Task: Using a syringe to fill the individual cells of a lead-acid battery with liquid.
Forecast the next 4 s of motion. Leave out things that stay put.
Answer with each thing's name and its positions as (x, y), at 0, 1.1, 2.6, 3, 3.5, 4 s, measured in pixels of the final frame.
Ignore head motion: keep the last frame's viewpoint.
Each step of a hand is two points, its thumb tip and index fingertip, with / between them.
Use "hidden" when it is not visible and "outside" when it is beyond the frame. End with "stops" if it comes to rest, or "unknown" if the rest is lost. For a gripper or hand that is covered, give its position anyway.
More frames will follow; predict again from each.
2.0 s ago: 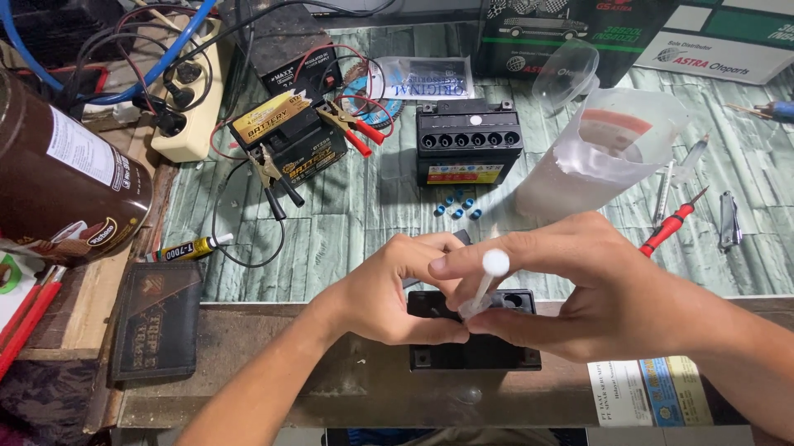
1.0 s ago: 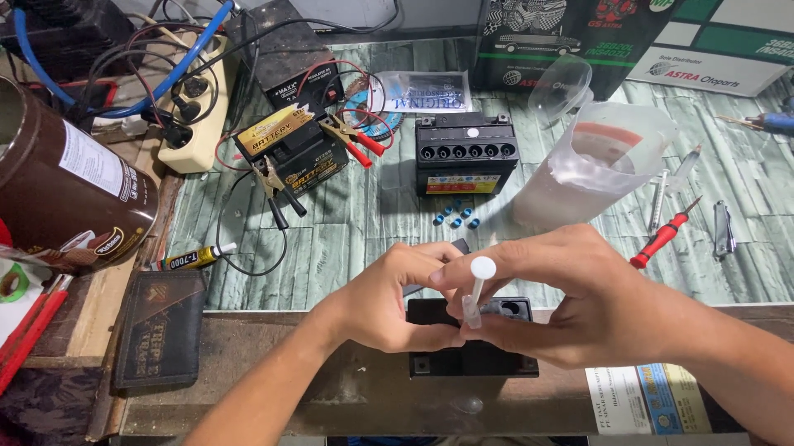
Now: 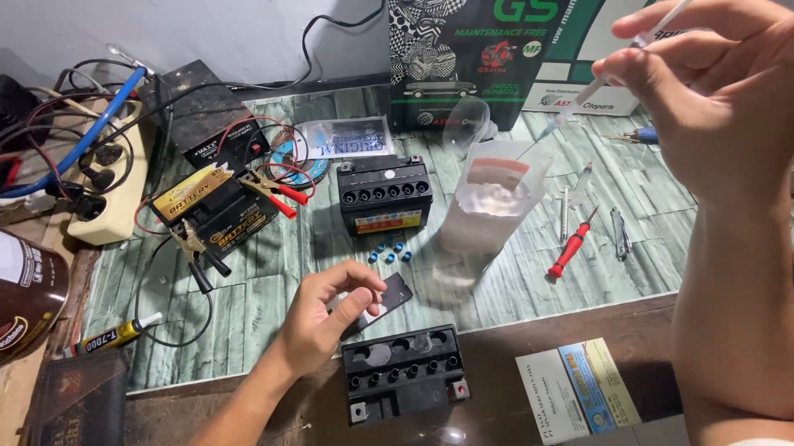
clear plastic syringe with white plunger: (627, 56) (605, 73) (594, 90) (589, 93) (583, 97) (574, 101)
right hand: (609, 46)/(636, 50) (586, 62)/outside (579, 74)/(638, 30) (578, 73)/(634, 38) (577, 73)/(628, 42) (569, 73)/(613, 50)

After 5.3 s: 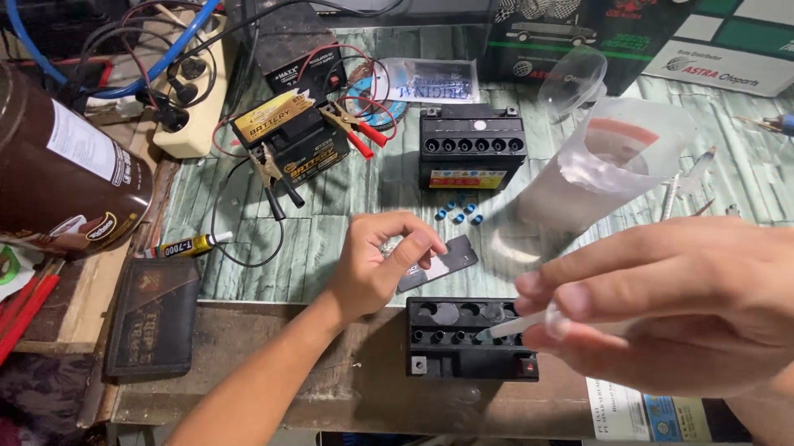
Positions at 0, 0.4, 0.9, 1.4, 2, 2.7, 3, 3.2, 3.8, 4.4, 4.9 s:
clear plastic syringe with white plunger: (527, 323) (475, 327) (453, 325) (446, 333) (451, 335) (459, 328) (472, 329) (450, 329) (457, 314) stops
left hand: (428, 235)/(441, 256) (433, 258)/(446, 268) (448, 330)/(458, 309) (445, 355)/(445, 326) (445, 348)/(460, 330) (447, 349)/(451, 339) (443, 357)/(453, 336) (435, 361)/(455, 321) (396, 192)/(384, 241) (412, 204)/(400, 258) (436, 325)/(452, 290)
right hand: (535, 337)/(563, 293) (481, 339)/(501, 310) (463, 341)/(472, 310) (448, 365)/(449, 324) (458, 363)/(492, 346) (503, 348)/(566, 342) (531, 315)/(515, 234) (520, 263)/(507, 261) (511, 247)/(495, 283) (509, 247)/(494, 282) (507, 252)/(496, 287)

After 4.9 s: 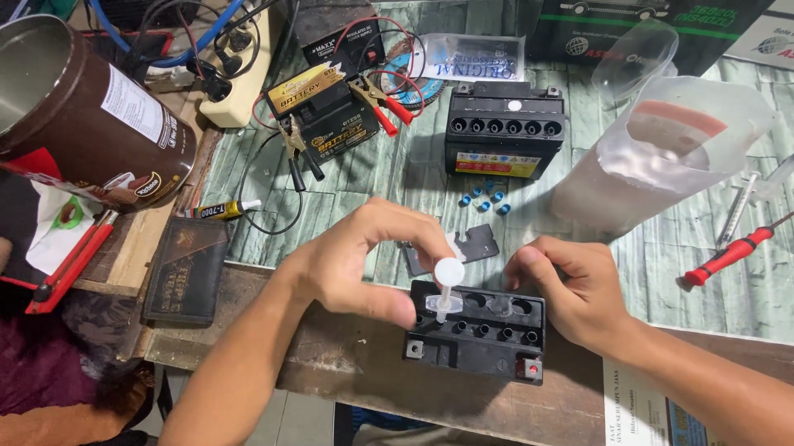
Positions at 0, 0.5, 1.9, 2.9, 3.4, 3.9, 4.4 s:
clear plastic syringe with white plunger: (444, 301) (431, 323) (448, 284) (419, 131) (468, 133) outside outside
left hand: (422, 309)/(450, 278) (447, 347)/(443, 326) (446, 334)/(439, 314) (416, 210)/(435, 188) (443, 208)/(462, 198) (440, 191)/(458, 194) (438, 193)/(457, 198)
right hand: (524, 247)/(510, 282) (523, 250)/(511, 284) (523, 250)/(510, 284) (557, 217)/(547, 214) (467, 159)/(464, 113) outside outside

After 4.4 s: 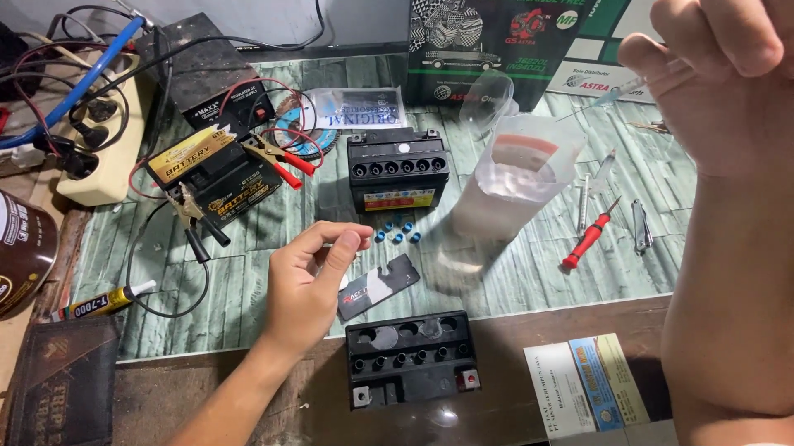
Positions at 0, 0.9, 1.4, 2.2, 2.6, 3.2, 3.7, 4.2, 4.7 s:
clear plastic syringe with white plunger: (664, 74) (647, 81) (627, 109) (609, 100) (612, 111) (625, 110) (636, 107) (632, 113) (627, 112)
right hand: (793, 30)/outside (740, 60)/(738, 76) (711, 35)/(727, 64) (717, 40)/(731, 68) (725, 43)/(737, 64) (763, 22)/(754, 48) (787, 14)/(749, 25) (776, 8)/outside (719, 32)/(713, 40)

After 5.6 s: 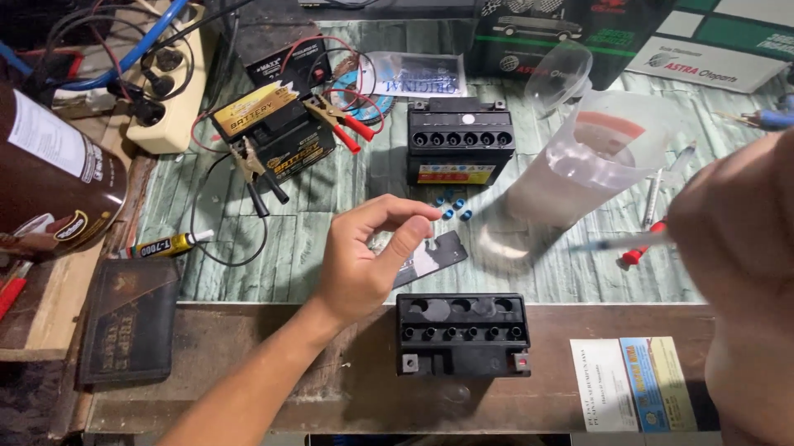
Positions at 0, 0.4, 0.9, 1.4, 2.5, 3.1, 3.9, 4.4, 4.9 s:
clear plastic syringe with white plunger: (645, 239) (429, 337) (418, 335) (409, 333) (406, 327) (408, 330) (408, 287) stops
left hand: (424, 222)/(437, 219) (420, 229)/(440, 229) (332, 213)/(394, 224) (381, 322)/(389, 282) (417, 332)/(412, 329) (417, 339)/(408, 338) (352, 217)/(354, 215) (395, 215)/(398, 215) (404, 222)/(400, 223)
right hand: (793, 240)/outside (544, 325)/(547, 358) (391, 367)/(391, 375) (414, 363)/(375, 294) (391, 338)/(411, 329) (402, 303)/(439, 293) (495, 231)/(485, 252) (483, 246)/(480, 265) (502, 239)/(487, 240)

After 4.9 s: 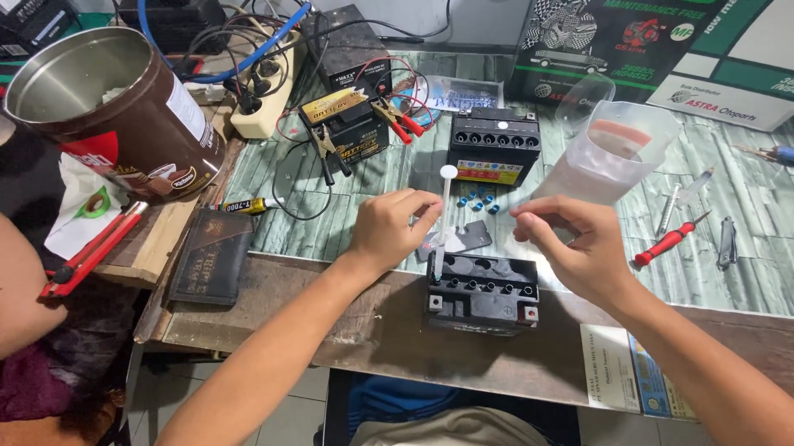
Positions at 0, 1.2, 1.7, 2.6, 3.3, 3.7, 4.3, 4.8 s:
clear plastic syringe with white plunger: (443, 229) (466, 244) (641, 123) (787, 53) (778, 55) (774, 57) (765, 61) (754, 67)
right hand: (522, 215)/(510, 217) (442, 270)/(437, 264) (632, 118)/(654, 94) outside (781, 10)/(785, 49) (781, 8)/(773, 42) (780, 11)/(782, 46) (768, 21)/(781, 52)

